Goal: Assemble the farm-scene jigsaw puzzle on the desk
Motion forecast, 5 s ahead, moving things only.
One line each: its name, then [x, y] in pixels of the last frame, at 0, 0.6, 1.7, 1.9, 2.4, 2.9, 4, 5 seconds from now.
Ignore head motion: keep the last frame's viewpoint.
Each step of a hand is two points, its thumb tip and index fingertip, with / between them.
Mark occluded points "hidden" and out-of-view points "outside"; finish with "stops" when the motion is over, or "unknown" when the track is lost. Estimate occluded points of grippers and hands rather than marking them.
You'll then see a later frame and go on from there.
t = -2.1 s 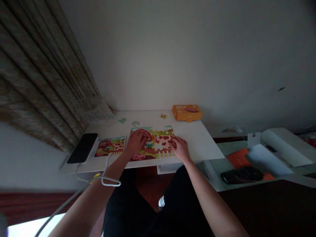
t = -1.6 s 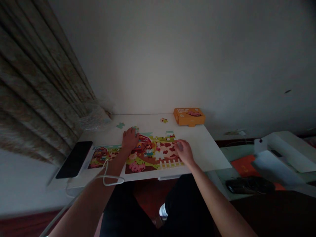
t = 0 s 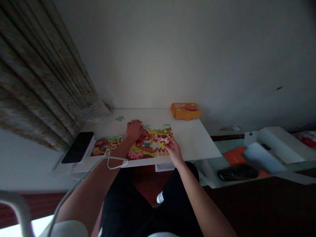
yellow patterned puzzle piece: [162, 144] [158, 142] [158, 145] [158, 145] hidden hidden hidden [153, 144]
pale green and yellow puzzle piece: [134, 122] [134, 122] [134, 122] [134, 122] [134, 122] [134, 122] [133, 123] [155, 125]
left hand: [142, 126]/[143, 124] [158, 142]/[156, 139] [157, 151]/[162, 142] [156, 149]/[159, 143] [159, 151]/[159, 144] [163, 158]/[162, 146] [149, 159]/[149, 149] [148, 157]/[149, 148]
right hand: [163, 144]/[166, 140] [159, 146]/[162, 139] [158, 145]/[159, 139] [162, 140]/[162, 139] [166, 140]/[164, 136] [166, 140]/[164, 136] [133, 125]/[132, 121] [156, 124]/[156, 122]

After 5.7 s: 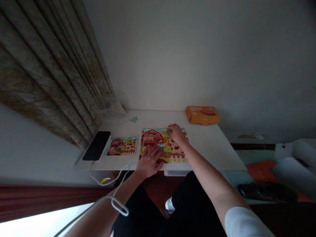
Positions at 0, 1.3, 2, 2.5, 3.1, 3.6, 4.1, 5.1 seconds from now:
pale green puzzle piece: [134, 119] hidden [165, 136] [181, 131] [176, 129] [174, 131] stops
right hand: [169, 129]/[168, 127] [162, 138]/[164, 134] [167, 139]/[163, 135] [178, 132]/[180, 128] [175, 132]/[173, 129] [174, 134]/[173, 130] [171, 138]/[172, 132] [168, 144]/[172, 137]

